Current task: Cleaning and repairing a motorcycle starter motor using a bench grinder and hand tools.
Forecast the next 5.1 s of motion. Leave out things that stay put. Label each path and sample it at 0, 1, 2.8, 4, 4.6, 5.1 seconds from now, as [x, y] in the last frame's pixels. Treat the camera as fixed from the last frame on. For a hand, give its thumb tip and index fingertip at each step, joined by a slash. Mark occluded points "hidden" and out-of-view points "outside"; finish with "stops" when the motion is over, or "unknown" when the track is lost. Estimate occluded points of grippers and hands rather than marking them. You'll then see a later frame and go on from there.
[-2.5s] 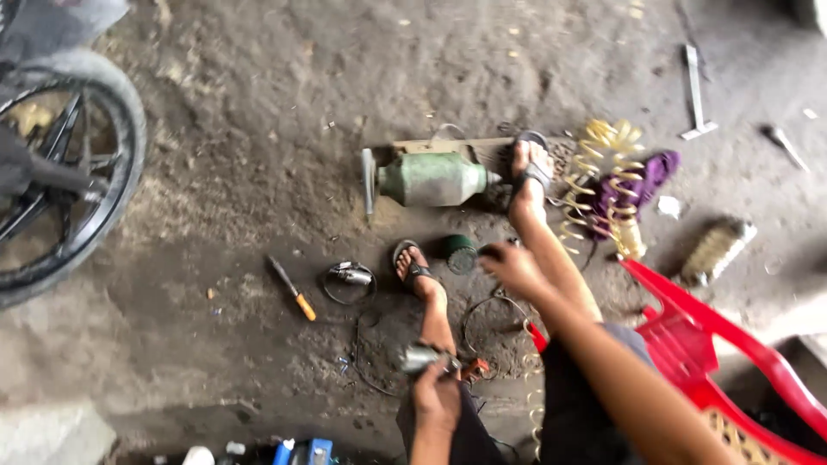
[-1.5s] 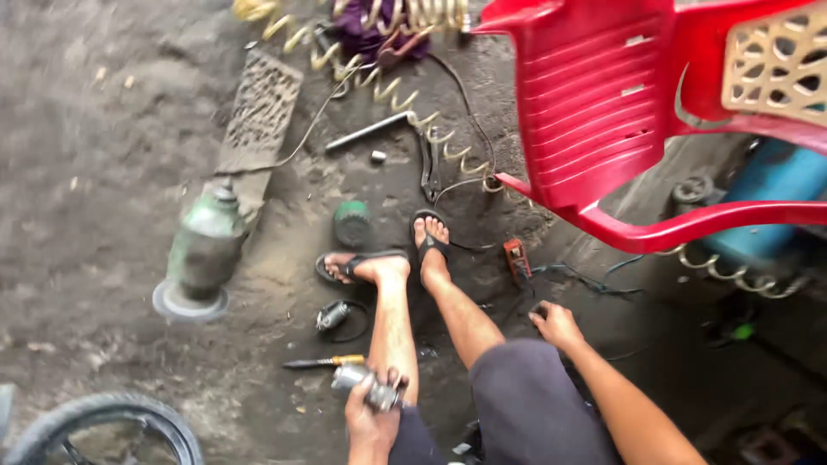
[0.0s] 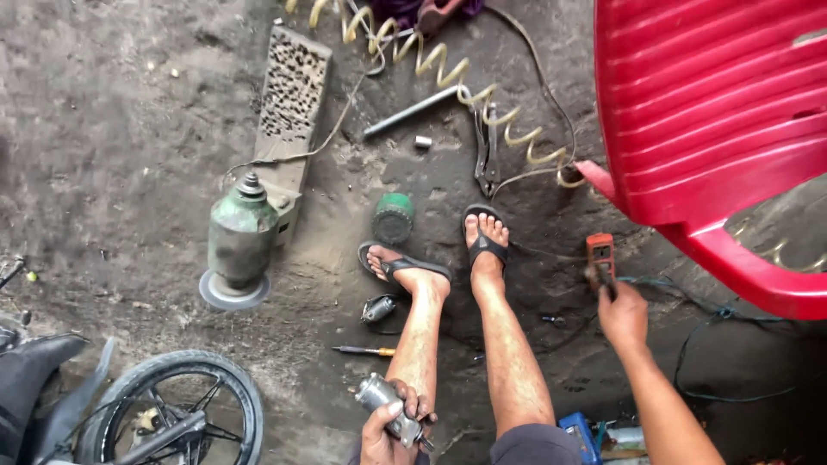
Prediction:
metal starter motor: [389, 409] [378, 366] [290, 408] [250, 396] [292, 419] outside
steel locking pliers: [486, 149] [486, 149] hidden [222, 324] [284, 327] [329, 303]
left hand: [395, 405]/[401, 392] [378, 357]/[384, 337] [300, 387]/[283, 400] [266, 402]/outside outside/[255, 428] outside
right hand: [605, 292]/[610, 293] [576, 175]/[577, 134] unknown

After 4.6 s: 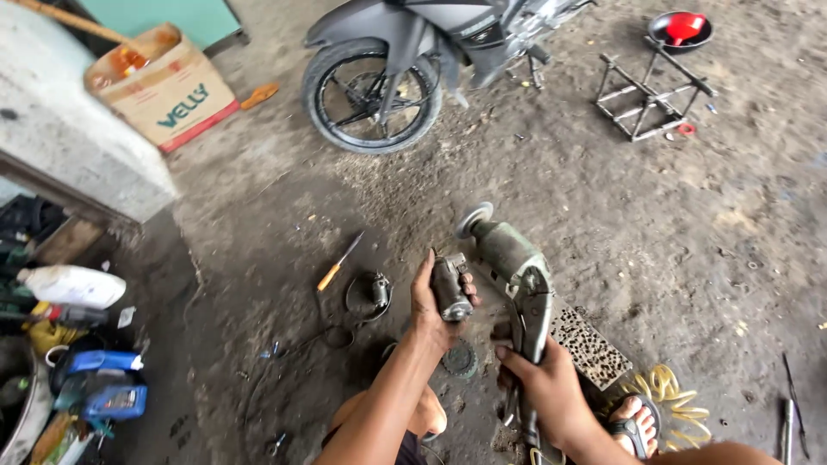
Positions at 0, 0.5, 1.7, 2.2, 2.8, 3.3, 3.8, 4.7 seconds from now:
metal starter motor: [450, 288] [454, 292] [490, 310] [496, 308] [489, 314] [489, 317] [490, 311] [505, 306]
steel locking pliers: [529, 338] [520, 364] [545, 339] [554, 337] [548, 338] [550, 339] [556, 325] [558, 323]
left hand: [425, 253]/[455, 262] [417, 258]/[456, 258] [452, 258]/[494, 270] [455, 260]/[502, 267] [442, 261]/[485, 275] [445, 260]/[486, 276] [446, 272]/[481, 257] [465, 270]/[511, 282]
right hand: [504, 354]/[502, 343] [494, 387]/[491, 387] [491, 364]/[505, 350] [491, 366]/[512, 350] [493, 366]/[505, 359] [488, 373]/[508, 353] [492, 357]/[518, 338] [498, 355]/[518, 340]

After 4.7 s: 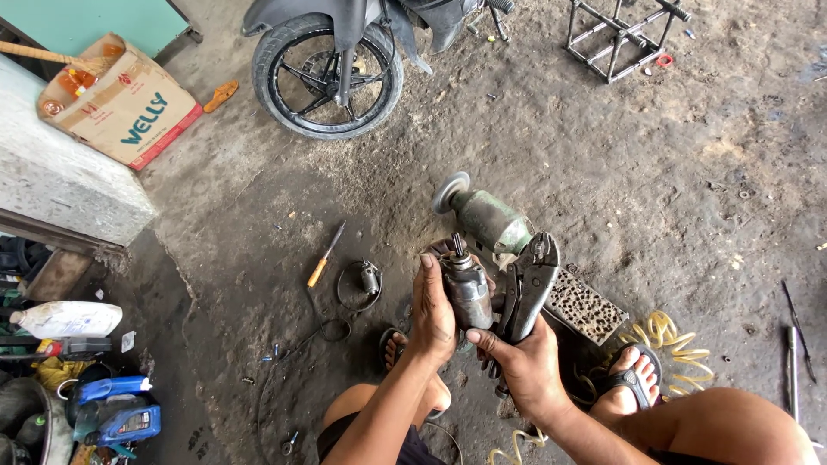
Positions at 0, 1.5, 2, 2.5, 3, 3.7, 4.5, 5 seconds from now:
metal starter motor: [468, 291] [423, 281] [412, 281] [393, 276] [392, 277] [397, 278] [407, 278] [410, 278]
steel locking pliers: [527, 300] [517, 338] [502, 357] [473, 368] [459, 382] [464, 380] stops
left hand: [420, 259]/[474, 263] [396, 248]/[428, 246] [383, 252]/[430, 249] [363, 254]/[394, 236] [364, 257]/[405, 236] [371, 261]/[394, 233] [388, 259]/[406, 237] [391, 260]/[411, 240]
right hand: [475, 338]/[495, 319] [495, 354]/[493, 348] [487, 363]/[484, 370] [474, 413]/[464, 400] [471, 433]/[455, 404] [470, 421]/[455, 410] [458, 404]/[453, 411] [445, 406]/[455, 409]

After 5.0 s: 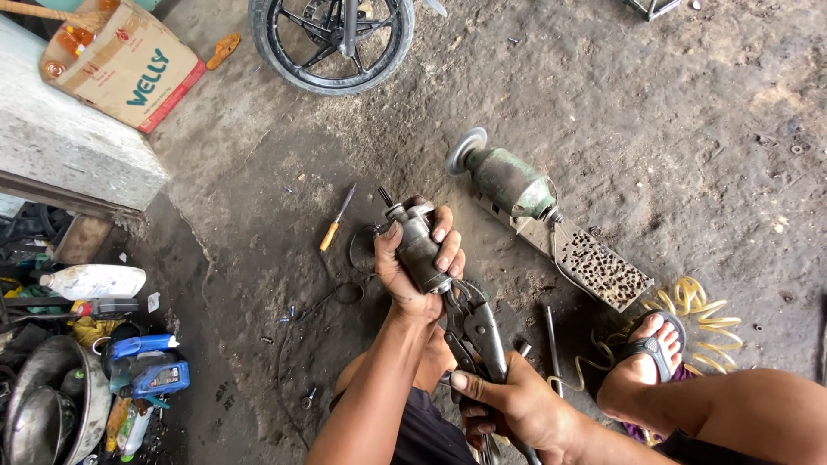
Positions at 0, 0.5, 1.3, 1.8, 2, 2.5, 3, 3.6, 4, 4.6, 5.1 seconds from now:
metal starter motor: [419, 248] [421, 249] [432, 248] [416, 239] [400, 234] [402, 236] [397, 235] [453, 256] [460, 260] [430, 242] [434, 243]
steel locking pliers: [479, 351] [481, 344] [487, 324] [476, 308] [472, 283] [478, 273] [519, 266] [546, 248] [553, 264] [480, 345] [477, 343]
left hand: [397, 228]/[419, 205] [400, 223]/[423, 192] [429, 214]/[429, 207] [412, 207]/[413, 198] [388, 205]/[387, 194] [388, 205]/[382, 195] [369, 209]/[389, 188] [440, 219]/[457, 213] [433, 225]/[452, 225] [397, 214]/[434, 203] [408, 213]/[429, 198]
right hand: [455, 379]/[466, 382] [460, 370]/[476, 387] [478, 352]/[489, 365] [503, 347]/[503, 334] [495, 315]/[493, 287] [498, 302]/[492, 261] [511, 305]/[492, 280] [519, 280]/[523, 276] [526, 284]/[523, 276] [488, 395]/[462, 371] [486, 394]/[464, 381]

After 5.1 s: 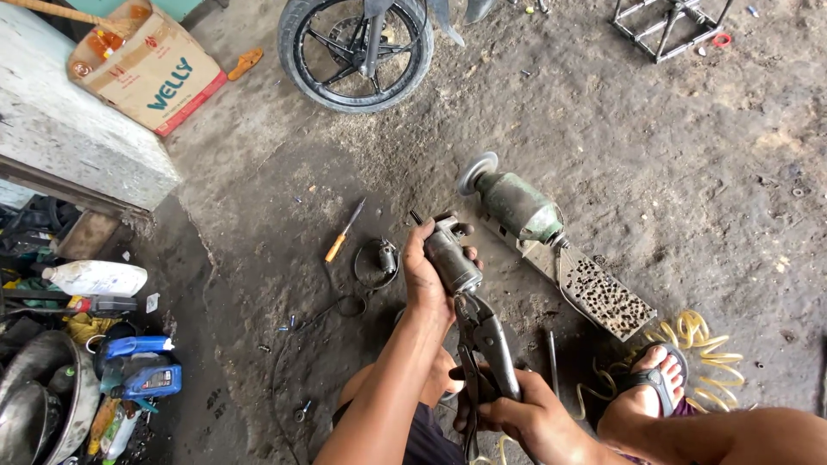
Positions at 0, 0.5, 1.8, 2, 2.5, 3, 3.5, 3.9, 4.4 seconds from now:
metal starter motor: [450, 257] [449, 257] [439, 256] [441, 256] [441, 258] [431, 272] [431, 276] [448, 261] [452, 261]
left hand: [427, 226]/[447, 214] [428, 223]/[445, 216] [414, 228]/[438, 204] [418, 228]/[442, 205] [418, 232]/[444, 205] [400, 248]/[428, 226] [394, 244]/[435, 252] [424, 225]/[452, 210] [431, 220]/[456, 215]
right hand: [493, 411]/[471, 397] [500, 406]/[484, 399] [498, 414]/[484, 395] [493, 411]/[480, 391] [481, 395]/[476, 397] [471, 407]/[469, 406] [475, 402]/[468, 393] [477, 414]/[469, 400] [487, 403]/[478, 397]

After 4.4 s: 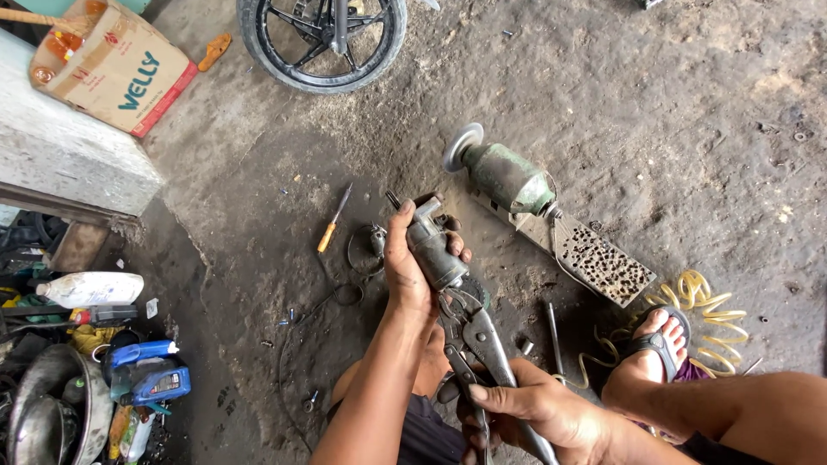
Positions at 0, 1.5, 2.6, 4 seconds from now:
metal starter motor: [433, 249] [448, 258] [448, 254] [433, 250]
steel locking pliers: [481, 355] [486, 360] [494, 360] [497, 342]
left hand: [406, 209]/[434, 200] [419, 218]/[453, 211] [452, 225]/[455, 200] [415, 210]/[424, 220]
right hand: [480, 393]/[471, 387] [462, 398]/[473, 386] [469, 390]/[488, 389] [493, 389]/[502, 402]

